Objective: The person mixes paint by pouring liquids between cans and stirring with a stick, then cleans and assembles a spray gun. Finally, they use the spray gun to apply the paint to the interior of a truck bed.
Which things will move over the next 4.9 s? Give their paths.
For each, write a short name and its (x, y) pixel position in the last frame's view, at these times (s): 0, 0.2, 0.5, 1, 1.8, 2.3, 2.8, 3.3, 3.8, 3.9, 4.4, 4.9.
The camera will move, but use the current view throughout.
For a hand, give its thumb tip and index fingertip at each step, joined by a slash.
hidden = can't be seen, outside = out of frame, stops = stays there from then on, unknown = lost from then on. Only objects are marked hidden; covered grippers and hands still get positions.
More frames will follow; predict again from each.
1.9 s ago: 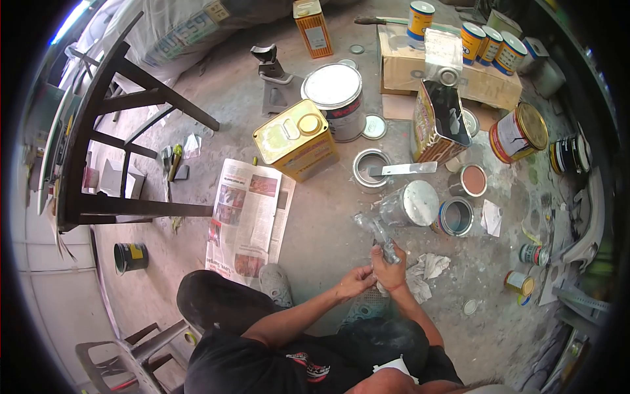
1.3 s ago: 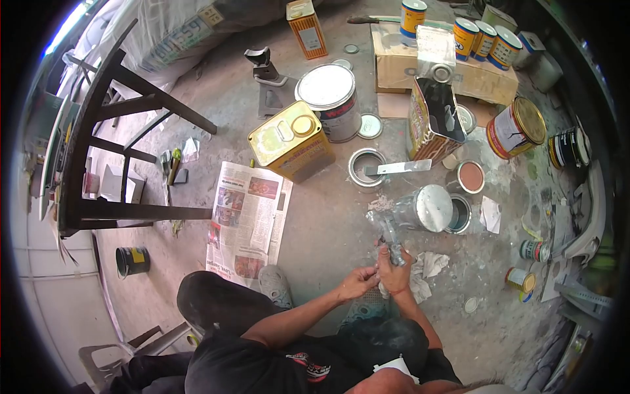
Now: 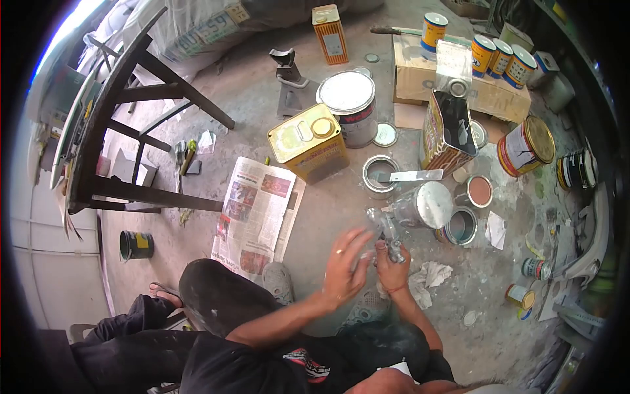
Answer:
metal spray gun with paint cup: (399, 218) (400, 217) (393, 218) (406, 215) (462, 196) hidden hidden hidden hidden hidden hidden hidden
black air hose: hidden hidden hidden hidden (170, 312) outside hidden outside hidden hidden hidden hidden
left hand: (369, 259)/(374, 246) (377, 278)/(381, 274) (378, 281)/(384, 275) (380, 278)/(386, 273) (363, 266)/(366, 261) (297, 382)/(299, 329) unknown
right hand: (376, 245)/(378, 243) (378, 240)/(382, 242) (374, 247)/(377, 248) (380, 242)/(378, 249) (427, 245)/(427, 246) unknown

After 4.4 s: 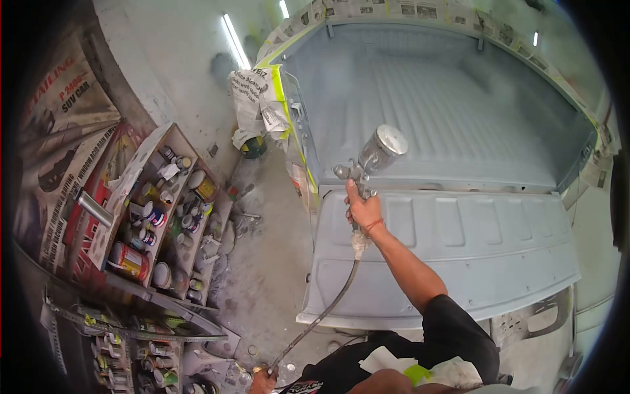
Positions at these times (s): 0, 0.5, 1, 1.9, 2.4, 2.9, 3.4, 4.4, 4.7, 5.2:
metal spray gun with paint cup: (365, 165) (368, 181) (372, 141) (363, 119) (359, 74) (365, 124) (384, 115) (486, 304) (457, 346) (479, 369)
black air hose: (323, 315) (325, 312) (312, 301) (316, 287) (312, 273) (342, 293) (375, 276) (395, 370) (398, 367) (363, 364)
left hand: (274, 371)/(272, 373) (271, 362)/(269, 371) (275, 359)/(272, 367) (276, 349)/(273, 359) (288, 343)/(284, 354) (291, 352)/(286, 353) (326, 328)/(319, 334) (294, 351)/(294, 346) (296, 351)/(293, 346) (335, 352)/(332, 346)
right hand: (348, 182)/(346, 195) (352, 190)/(352, 203) (357, 153)/(350, 167) (343, 130)/(340, 144) (344, 73)/(332, 93) (349, 129)/(346, 144) (376, 122)/(373, 137) (468, 311)/(460, 310) (436, 354)/(433, 353) (453, 385)/(450, 385)

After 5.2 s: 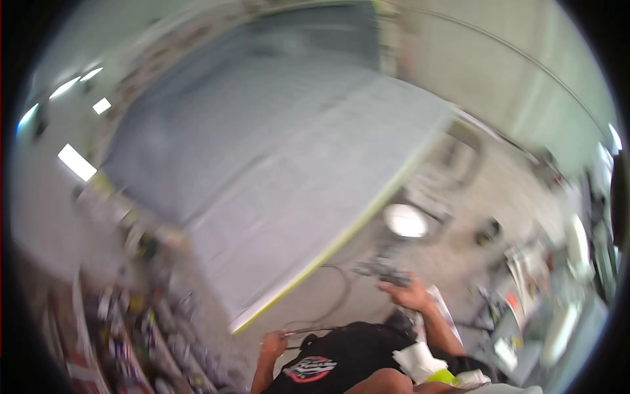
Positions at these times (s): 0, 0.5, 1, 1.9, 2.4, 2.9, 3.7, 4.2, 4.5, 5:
metal spray gun with paint cup: (394, 254) (479, 229) (495, 198) (475, 144) (466, 116) (427, 74) (406, 3) outside outside outside
black air hose: (320, 330) (388, 301) (410, 196) (410, 196) (410, 196) (436, 161) (436, 78) (428, 25) outside (435, 88)
left hand: (289, 338)/(285, 336) (362, 308)/(354, 308) (403, 236)/(401, 233) (373, 133)/(356, 132) (371, 135)/(355, 133) (380, 146)/(359, 150) (388, 145)/(369, 147) (399, 120)/(370, 131) (396, 122)/(367, 136) (455, 128)/(452, 143)
right hand: (381, 286)/(383, 287) (471, 250)/(469, 255) (490, 213)/(486, 218) (477, 156)/(475, 161) (466, 126)/(463, 130) (438, 79)/(435, 87) (413, 6)/(410, 9) outside outside outside

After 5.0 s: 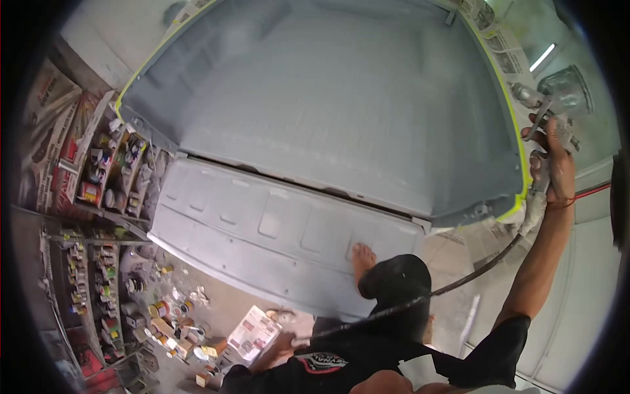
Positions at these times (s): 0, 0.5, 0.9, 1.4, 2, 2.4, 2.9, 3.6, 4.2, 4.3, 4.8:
metal spray gun with paint cup: (553, 106) (505, 7) hidden outside outside outside outside (447, 6) (450, 16) (449, 18) (432, 15)
black air hose: (425, 297) (366, 233) (390, 2) outside (350, 23) (359, 54) (347, 62) (410, 27) (405, 33) (403, 34) (404, 42)
left hand: (301, 345)/(295, 341) (243, 259)/(226, 288) unknown
right hand: (552, 113)/(533, 114) (507, 14)/(500, 24) unknown

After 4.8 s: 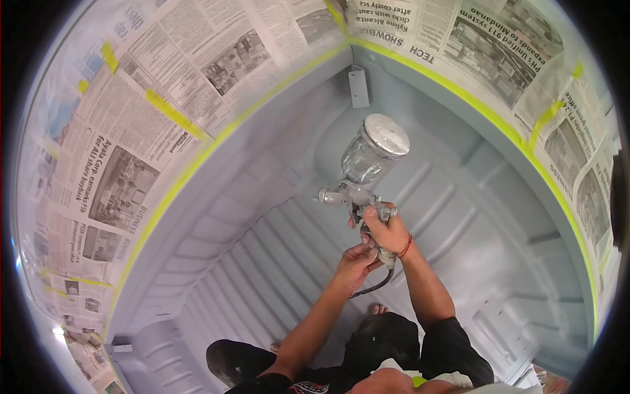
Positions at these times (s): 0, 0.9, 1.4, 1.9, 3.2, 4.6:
metal spray gun with paint cup: (360, 185) (364, 155) (384, 124) (329, 143) (356, 194) (324, 203)
black air hose: (372, 289) (342, 292) (325, 296) (302, 302) (338, 305) (340, 306)
left hand: (372, 249)/(378, 242) (282, 323)/(280, 309) (276, 328)/(274, 304) (253, 357)/(261, 339) (357, 254)/(362, 249) (336, 283)/(340, 286)
right hand: (361, 204)/(358, 218) (360, 179)/(356, 193) (357, 150)/(373, 154) (313, 168)/(332, 174) (338, 217)/(346, 222) (323, 230)/(326, 235)

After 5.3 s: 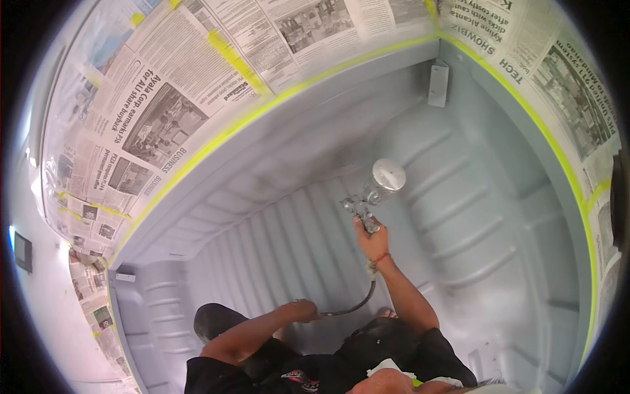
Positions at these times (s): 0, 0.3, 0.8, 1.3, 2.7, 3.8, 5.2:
metal spray gun with paint cup: (369, 199) (335, 206) (401, 197) (344, 215) (322, 206) (390, 187) (311, 203)
black air hose: (346, 311) (338, 312) (347, 295) (352, 314) (353, 306) (365, 302) (361, 306)
left hand: (320, 319)/(310, 317) (311, 318)/(301, 319) (316, 307)/(305, 307) (323, 318)/(312, 319) (328, 315)/(316, 314) (333, 312)/(323, 312) (335, 320)/(326, 319)
right hand: (356, 218)/(360, 219) (325, 227)/(328, 227) (376, 211)/(380, 215) (336, 240)/(338, 236) (316, 231)/(324, 230) (369, 213)/(373, 216) (311, 232)/(317, 229)

